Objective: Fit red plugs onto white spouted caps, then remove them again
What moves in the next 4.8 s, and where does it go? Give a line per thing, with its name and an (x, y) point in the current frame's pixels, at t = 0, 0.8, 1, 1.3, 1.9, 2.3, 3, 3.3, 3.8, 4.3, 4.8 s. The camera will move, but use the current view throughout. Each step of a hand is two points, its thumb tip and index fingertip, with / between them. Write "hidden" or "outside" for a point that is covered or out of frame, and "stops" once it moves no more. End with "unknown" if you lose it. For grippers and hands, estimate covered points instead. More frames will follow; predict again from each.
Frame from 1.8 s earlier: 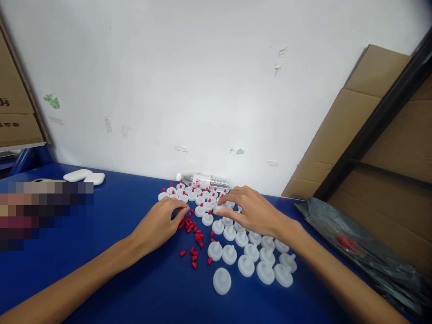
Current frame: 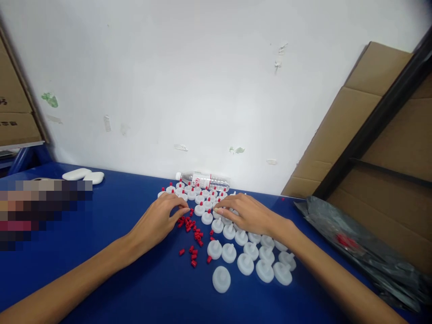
white spouted cap: hidden (224, 203) (224, 202) (213, 218) (225, 197) (220, 205) (218, 205) (218, 205) (218, 205) hidden hidden
white spouted cap: hidden hidden hidden hidden hidden hidden hidden (233, 204) (227, 202) (211, 222) (201, 210)
small red plug: hidden (187, 213) (192, 212) (201, 212) hidden hidden hidden hidden hidden hidden hidden
small red plug: hidden hidden hidden hidden hidden hidden hidden hidden hidden (198, 215) (201, 204)
left hand: (190, 207)/(188, 212) (189, 208)/(190, 214) (189, 203)/(190, 209) (201, 220)/(200, 217) (189, 200)/(180, 218) (188, 201)/(191, 203) (186, 206)/(187, 208) (185, 207)/(187, 207) (187, 204)/(189, 211) (200, 216)/(197, 221) (193, 201)/(177, 216)
right hand: (218, 211)/(215, 214) (217, 212)/(213, 206) (218, 209)/(218, 201) (209, 224)/(206, 216) (223, 201)/(216, 200) (230, 209)/(213, 203) (229, 207)/(219, 210) (231, 201)/(222, 205) (226, 196)/(220, 202) (205, 229)/(200, 217) (214, 215)/(203, 219)

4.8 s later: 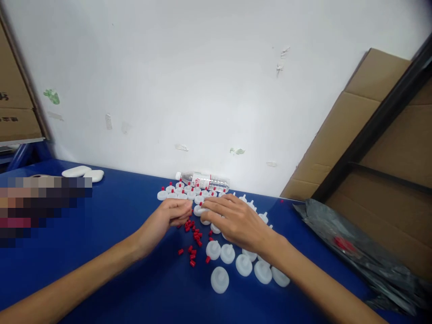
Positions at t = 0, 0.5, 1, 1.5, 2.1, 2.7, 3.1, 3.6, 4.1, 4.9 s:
white spouted cap: (201, 211) (226, 201) (226, 202) hidden hidden hidden hidden hidden hidden hidden
white spouted cap: hidden hidden hidden hidden (227, 195) (229, 179) (200, 212) (204, 207) (231, 185) (229, 193)
left hand: (193, 201)/(176, 216) (185, 197)/(179, 211) (185, 203)/(182, 212) (184, 205)/(188, 206) (182, 205)/(187, 207) (183, 198)/(187, 199) (187, 206)/(186, 215) (192, 202)/(190, 215) (180, 195)/(171, 208) (183, 207)/(183, 210)
right hand: (214, 216)/(202, 220) (223, 198)/(228, 211) (225, 196)/(230, 209) (226, 198)/(220, 196) (224, 197)/(219, 199) (218, 181)/(220, 178) (192, 221)/(192, 215) (197, 215)/(198, 216) (226, 184)/(220, 184) (230, 193)/(222, 195)

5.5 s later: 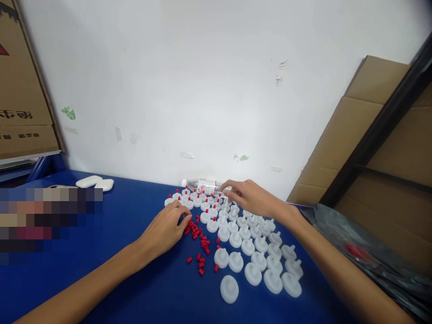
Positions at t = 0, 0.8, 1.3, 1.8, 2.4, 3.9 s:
white spouted cap: (223, 197) (212, 208) (208, 216) (216, 198) hidden hidden
white spouted cap: hidden hidden hidden (213, 213) (214, 214) (203, 213)
left hand: (190, 214)/(191, 220) (199, 213)/(196, 217) (201, 213)/(195, 225) (190, 199)/(183, 222) (185, 214)/(185, 222) (199, 209)/(193, 223)
right hand: (227, 192)/(221, 192) (211, 213)/(208, 212) (202, 226)/(203, 216) (217, 202)/(209, 198) (210, 223)/(211, 222) (201, 221)/(193, 212)

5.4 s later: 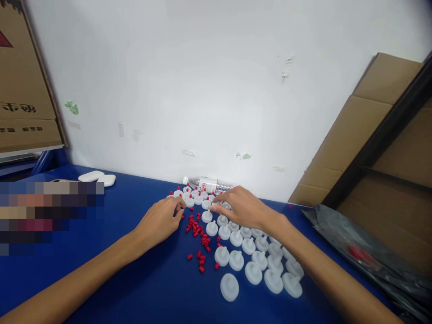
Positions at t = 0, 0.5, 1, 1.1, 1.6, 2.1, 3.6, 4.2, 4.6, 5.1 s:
white spouted cap: (215, 204) (206, 214) (215, 201) (216, 199) (224, 189) hidden hidden hidden hidden hidden
left hand: (183, 209)/(185, 210) (203, 211)/(198, 219) (201, 211)/(193, 219) (202, 211)/(193, 218) (177, 189)/(168, 201) (182, 205)/(183, 211) (192, 201)/(192, 203) (190, 198)/(182, 212) (186, 203)/(187, 209) (185, 207)/(188, 206)
right hand: (211, 209)/(215, 207) (205, 223)/(201, 211) (212, 212)/(201, 223) (210, 212)/(202, 223) (220, 194)/(217, 191) (215, 211)/(211, 208) (209, 212)/(205, 203) (217, 197)/(210, 196) (221, 202)/(215, 202) (220, 195)/(220, 199)

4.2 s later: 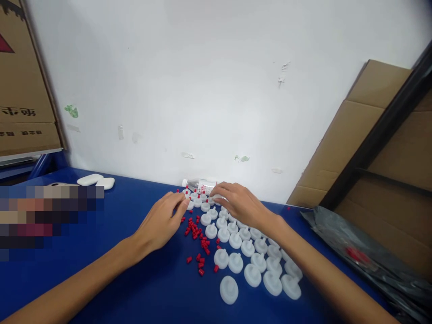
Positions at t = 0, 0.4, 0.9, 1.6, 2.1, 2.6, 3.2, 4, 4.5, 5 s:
white spouted cap: hidden hidden (221, 196) (214, 203) (208, 214) (222, 194) hidden hidden hidden hidden
white spouted cap: hidden hidden hidden hidden hidden hidden hidden (168, 200) (170, 206) (199, 211)
left hand: (190, 200)/(181, 214) (185, 205)/(186, 211) (185, 209)/(187, 209) (192, 201)/(190, 212) (196, 209)/(192, 220) (190, 195)/(178, 213) (179, 210)/(181, 214) (170, 196)/(172, 196) (171, 201)/(171, 200) (195, 204)/(188, 210)
right hand: (217, 199)/(210, 198) (221, 204)/(215, 204) (220, 197)/(220, 201) (211, 207)/(209, 202) (202, 219)/(202, 216) (219, 195)/(214, 195) (221, 197)/(226, 208) (221, 200)/(221, 205) (222, 195)/(219, 198) (196, 222)/(194, 203)

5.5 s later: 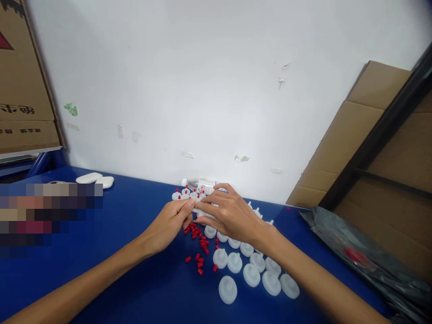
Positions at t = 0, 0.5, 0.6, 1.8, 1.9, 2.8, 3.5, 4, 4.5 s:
white spouted cap: (200, 211) (214, 198) (210, 202) hidden hidden hidden hidden hidden hidden
white spouted cap: (179, 204) (179, 204) (179, 204) (179, 204) (178, 204) (204, 212) (208, 203) (203, 214) hidden
left hand: (196, 199)/(188, 224) (185, 211)/(178, 217) (188, 210)/(183, 216) (179, 202)/(184, 199) (178, 201)/(183, 195) (198, 206)/(195, 216) (187, 211)/(181, 220) (196, 213)/(196, 218) (175, 201)/(173, 205)
right hand: (198, 219)/(194, 207) (212, 204)/(207, 191) (208, 210)/(204, 192) (207, 203)/(199, 187) (207, 204)/(198, 188) (196, 217)/(197, 210) (206, 210)/(199, 189) (197, 221)/(191, 196) (211, 205)/(197, 191)

